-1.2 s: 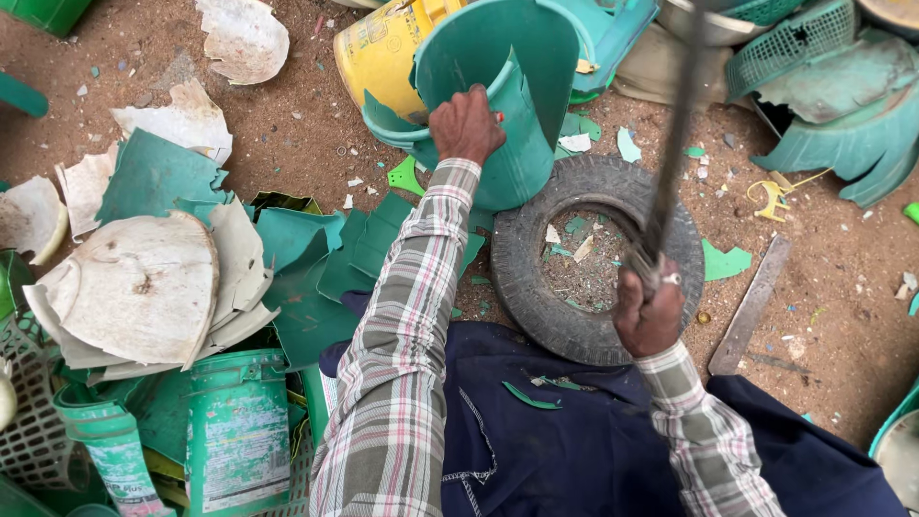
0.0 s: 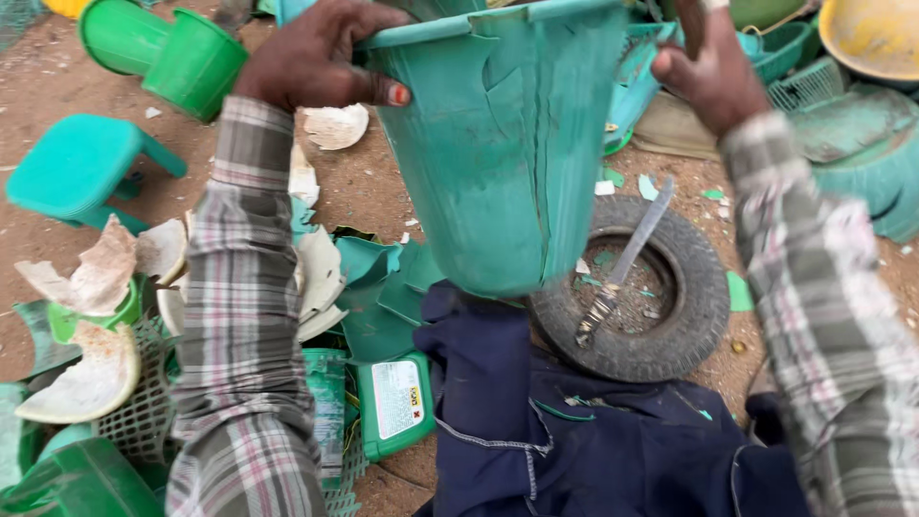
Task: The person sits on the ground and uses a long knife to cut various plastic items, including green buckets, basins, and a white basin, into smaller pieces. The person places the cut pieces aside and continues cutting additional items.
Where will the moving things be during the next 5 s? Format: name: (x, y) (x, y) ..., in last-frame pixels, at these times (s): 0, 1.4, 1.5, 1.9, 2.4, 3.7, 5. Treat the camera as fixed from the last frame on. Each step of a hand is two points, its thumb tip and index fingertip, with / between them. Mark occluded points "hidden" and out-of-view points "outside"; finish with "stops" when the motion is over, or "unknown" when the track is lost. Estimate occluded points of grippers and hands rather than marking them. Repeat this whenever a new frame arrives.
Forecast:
teal plastic bucket: (495, 144) (581, 245) (567, 264) (532, 264) (525, 259) (502, 269) (574, 268)
left hand: (408, 111)/(417, 43) (564, 317)/(567, 304) (570, 330)/(572, 312) (574, 351)/(571, 332) (497, 309)/(473, 292) (499, 310)/(460, 309) (519, 326)/(513, 322)
right hand: (644, 84)/(661, 5) (578, 263)/(604, 256) (527, 296)/(545, 279) (481, 318)/(500, 297) (482, 283)/(501, 272) (496, 324)/(497, 319) (603, 331)/(621, 320)

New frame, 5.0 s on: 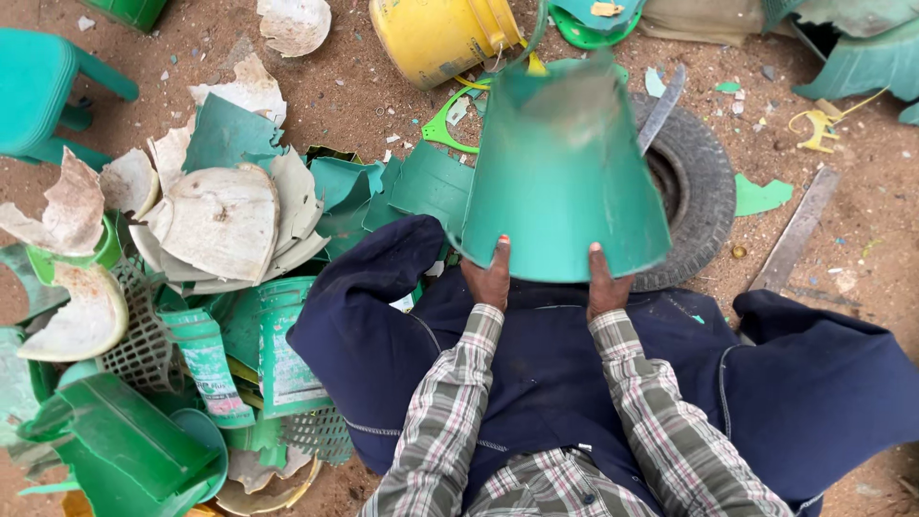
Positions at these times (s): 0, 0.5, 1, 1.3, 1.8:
teal plastic bucket: (563, 175) (541, 190) (361, 111) (105, 219) (70, 235)
left hand: (505, 240)/(498, 236) (495, 234)/(480, 229) (323, 187)/(303, 190) (132, 264)/(115, 293) (285, 196)/(270, 186)
right hand: (592, 242)/(612, 229) (572, 237)/(582, 234) (582, 220)/(576, 222) (569, 227)/(564, 230) (518, 209)/(532, 179)

